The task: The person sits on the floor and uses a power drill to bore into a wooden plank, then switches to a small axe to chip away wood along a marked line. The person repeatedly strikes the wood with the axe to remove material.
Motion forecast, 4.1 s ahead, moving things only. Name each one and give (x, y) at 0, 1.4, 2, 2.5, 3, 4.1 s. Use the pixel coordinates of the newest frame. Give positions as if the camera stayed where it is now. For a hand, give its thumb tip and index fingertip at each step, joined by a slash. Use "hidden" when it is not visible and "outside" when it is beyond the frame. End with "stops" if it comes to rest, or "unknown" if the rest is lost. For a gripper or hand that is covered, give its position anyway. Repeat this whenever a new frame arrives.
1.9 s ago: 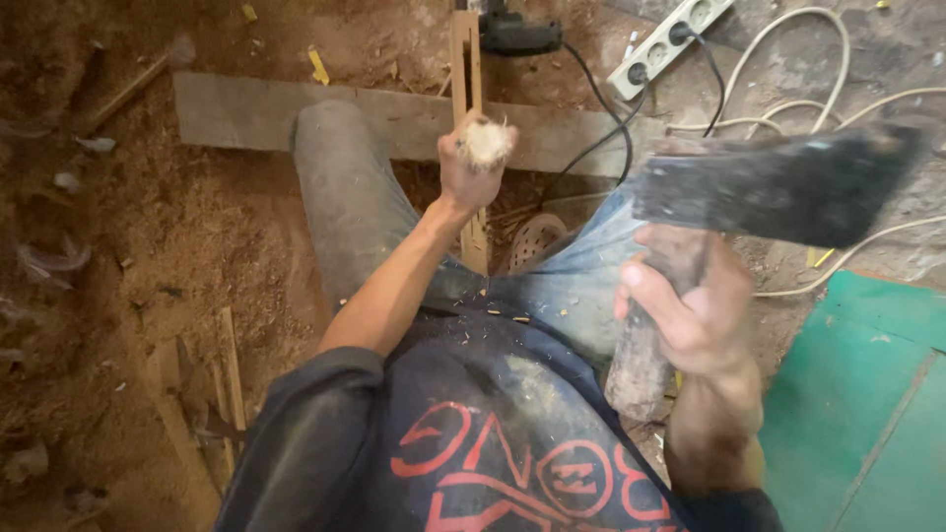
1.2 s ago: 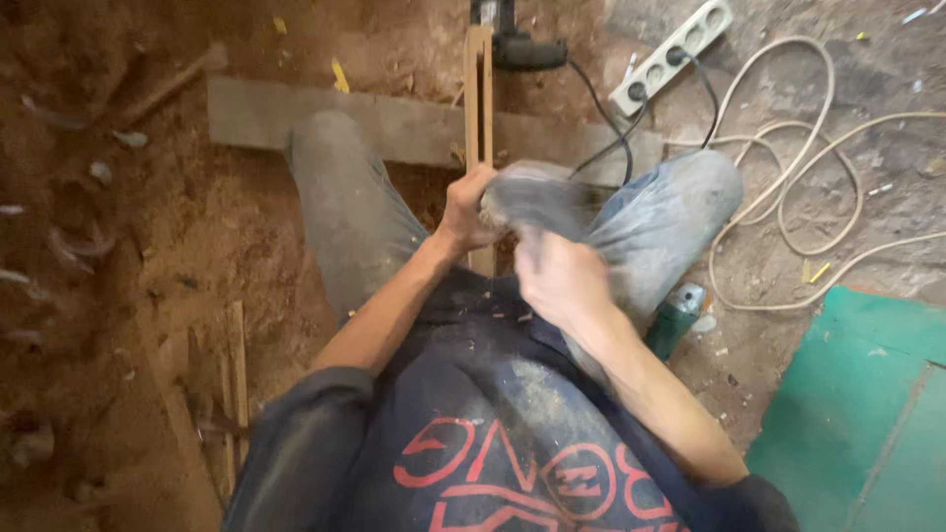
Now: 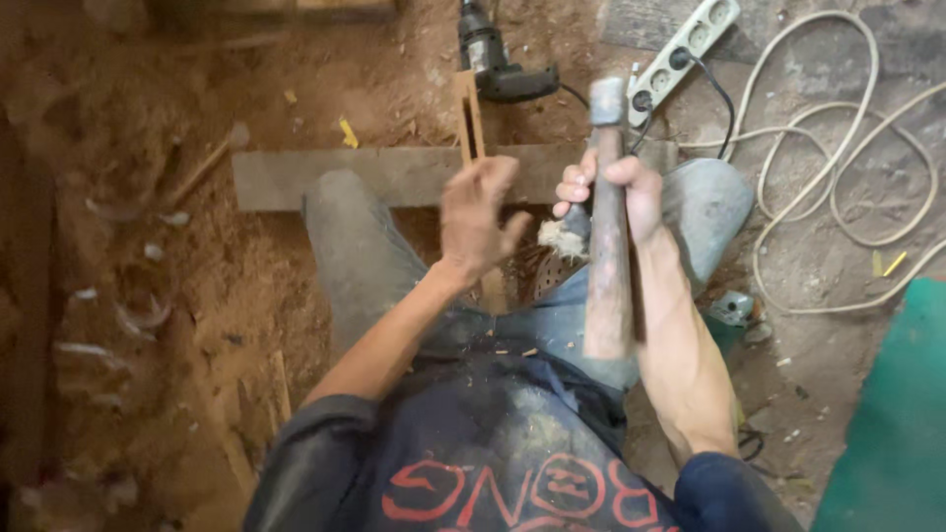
small axe with wooden handle: (608, 207) outside outside outside outside hidden
chisel with frayed handle: (566, 232) outside outside hidden hidden hidden
left hand: (526, 215)/(512, 156) (457, 363)/(436, 351) outside outside outside outside
right hand: (613, 173)/(596, 179) (568, 510)/(556, 499) (818, 486)/(801, 490) outside outside unknown

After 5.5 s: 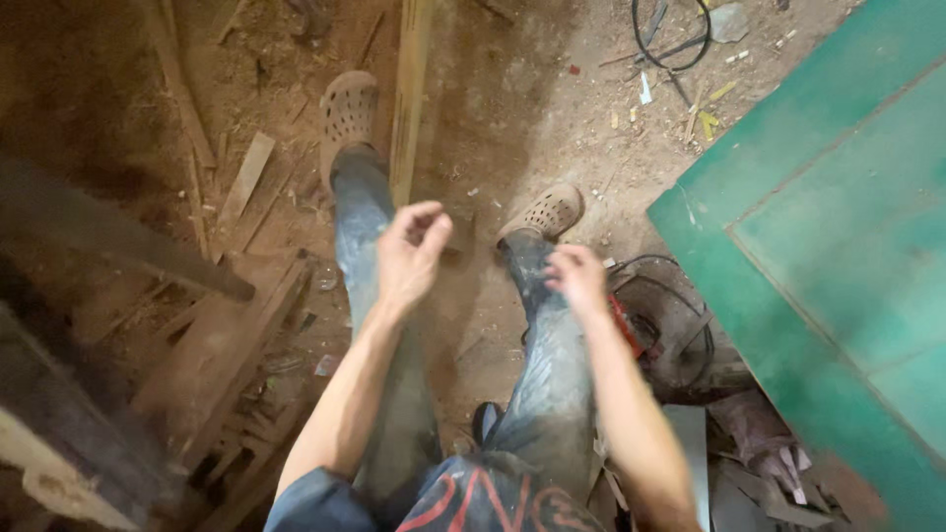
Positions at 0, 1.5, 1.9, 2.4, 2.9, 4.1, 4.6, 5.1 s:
long wooden plank with marked lines: (409, 96) (445, 166) (456, 145) (442, 145) (438, 76) (438, 76) (441, 15) outside
short dark wooden block: hidden (453, 95) (473, 12) stops
left hand: (442, 223)/(437, 209) (404, 278)/(387, 254) (421, 253)/(407, 239) (425, 256)/(403, 235) (439, 269)/(426, 251) outside outside outside
right hand: (555, 259)/(554, 251) (470, 105)/(451, 81) (465, 85)/(473, 38) (510, 216)/(530, 191) (534, 246)/(554, 230) outside unknown

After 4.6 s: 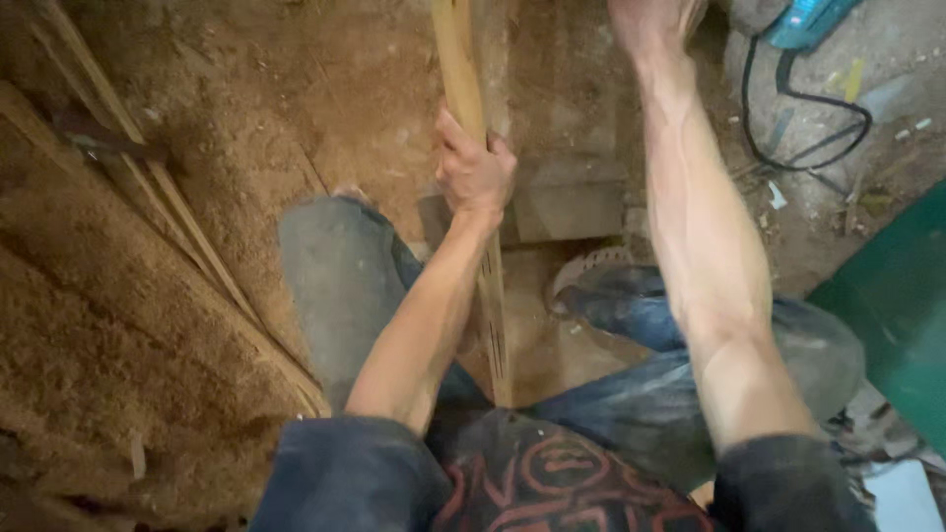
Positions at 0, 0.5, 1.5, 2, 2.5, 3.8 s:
long wooden plank with marked lines: (473, 148) (476, 62) (490, 112) (506, 223) (505, 236) (485, 60)
short dark wooden block: (535, 211) (535, 211) (535, 211) (518, 219) (545, 298) (561, 282)
left hand: (493, 126)/(431, 87) (498, 100)/(432, 59) (500, 113)/(441, 74) (513, 277)/(468, 243) (516, 309)/(483, 299) (518, 229)/(477, 191)

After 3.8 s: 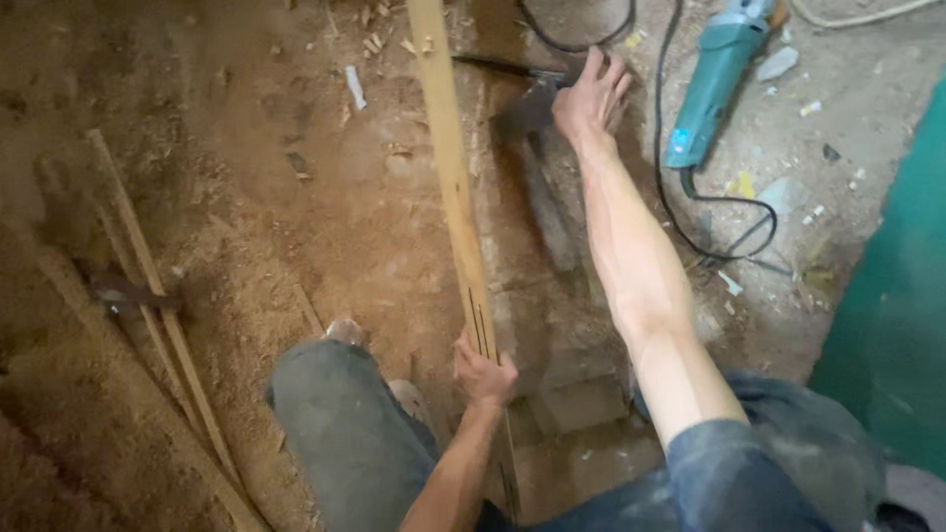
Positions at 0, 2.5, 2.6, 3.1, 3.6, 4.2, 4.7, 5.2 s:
long wooden plank with marked lines: (461, 222) (427, 41) (430, 52) (469, 253) (477, 275) (466, 228) (460, 210) (511, 348)
dark grey power drill: hidden outside outside (573, 143) (594, 137) (594, 137) (573, 163) (664, 446)
left hand: (503, 346)/(461, 314) (470, 101)/(406, 60) (472, 96)/(401, 47) (464, 55)/(422, 34) (496, 274)/(457, 248) (499, 270)/(455, 247) (503, 258)/(461, 232) (529, 245)/(493, 213)
right hand: (559, 77)/(599, 17) outside outside (683, 195)/(697, 207) (645, 205)/(647, 184) (631, 153)/(636, 110) (582, 251)/(604, 217) outside

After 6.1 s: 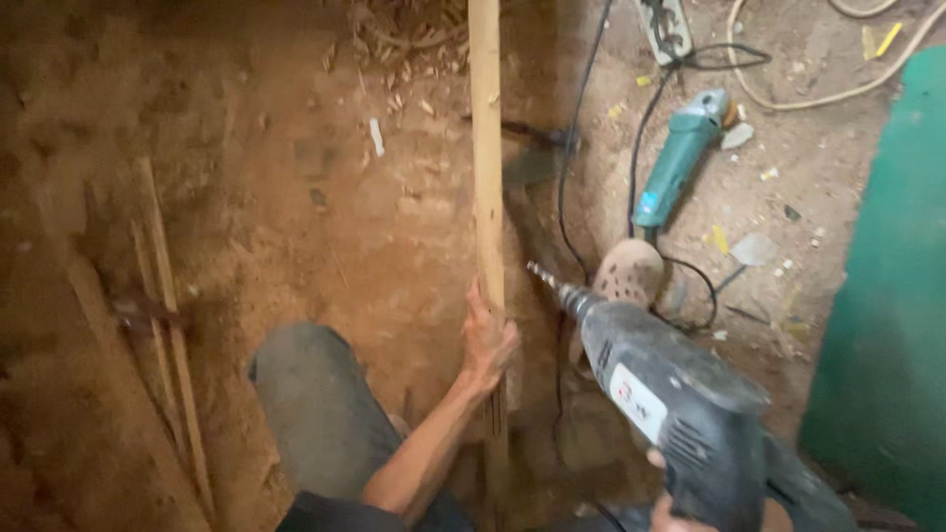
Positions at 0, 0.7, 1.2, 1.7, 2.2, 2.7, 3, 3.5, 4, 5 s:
long wooden plank with marked lines: (488, 207) (478, 278) (467, 308) stops
dark grey power drill: (673, 399) (690, 316) (615, 461) (621, 487) (624, 500) (612, 512) (606, 520) (590, 523) (644, 480) (575, 524)
left hand: (503, 314)/(469, 271) (490, 263)/(459, 223) (484, 243)/(454, 213) outside/(589, 458) outside/(588, 458) outside/(584, 477) outside/(574, 483) outside/(571, 466) (657, 498)/(615, 429) outside/(552, 465)
right hand: (668, 515)/(664, 441) (678, 451)/(665, 390) outside outside outside/(663, 478) outside/(638, 492) outside/(633, 489) outside/(620, 472) outside/(658, 467) outside/(598, 467)

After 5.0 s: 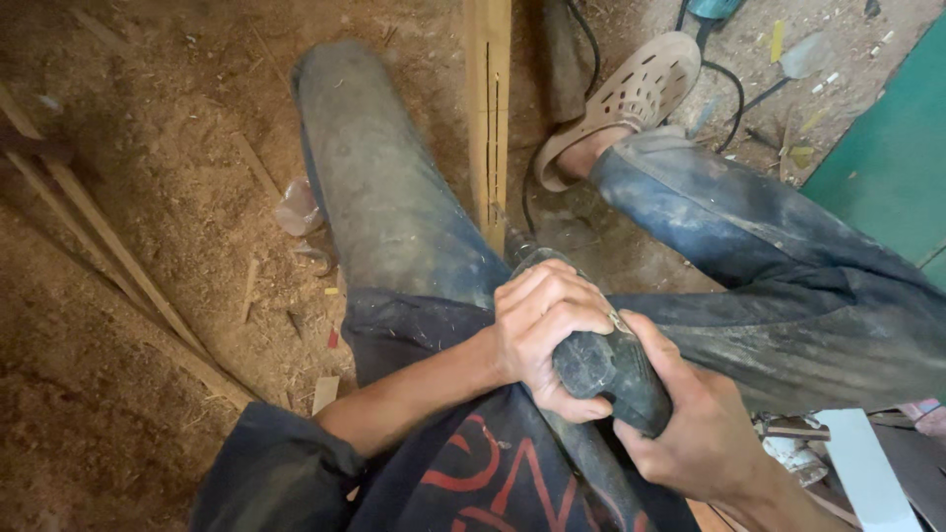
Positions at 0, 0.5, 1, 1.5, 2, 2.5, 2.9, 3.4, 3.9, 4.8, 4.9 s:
dark grey power drill: (594, 355) (588, 348) (594, 325) (602, 317) (593, 339) (588, 337) (585, 304) (671, 272) (633, 178) (488, 154) (469, 145)
left hand: (616, 405)/(601, 321) (610, 394)/(596, 314) (617, 370)/(602, 300) (623, 364)/(603, 297) (612, 379)/(599, 307) (611, 376)/(597, 303) (604, 337)/(586, 281) (682, 256)/(660, 199) (637, 124)/(608, 87) (426, 146)/(450, 65) (411, 134)/(440, 56)
right hand: (616, 420)/(627, 306) (607, 409)/(620, 303) (620, 388)/(635, 292) (615, 378)/(647, 287) (618, 396)/(633, 302) (612, 391)/(628, 299) (605, 359)/(621, 267) (656, 349)/(700, 217) (633, 269)/(675, 132) (574, 254)/(569, 155) (565, 243)/(554, 147)

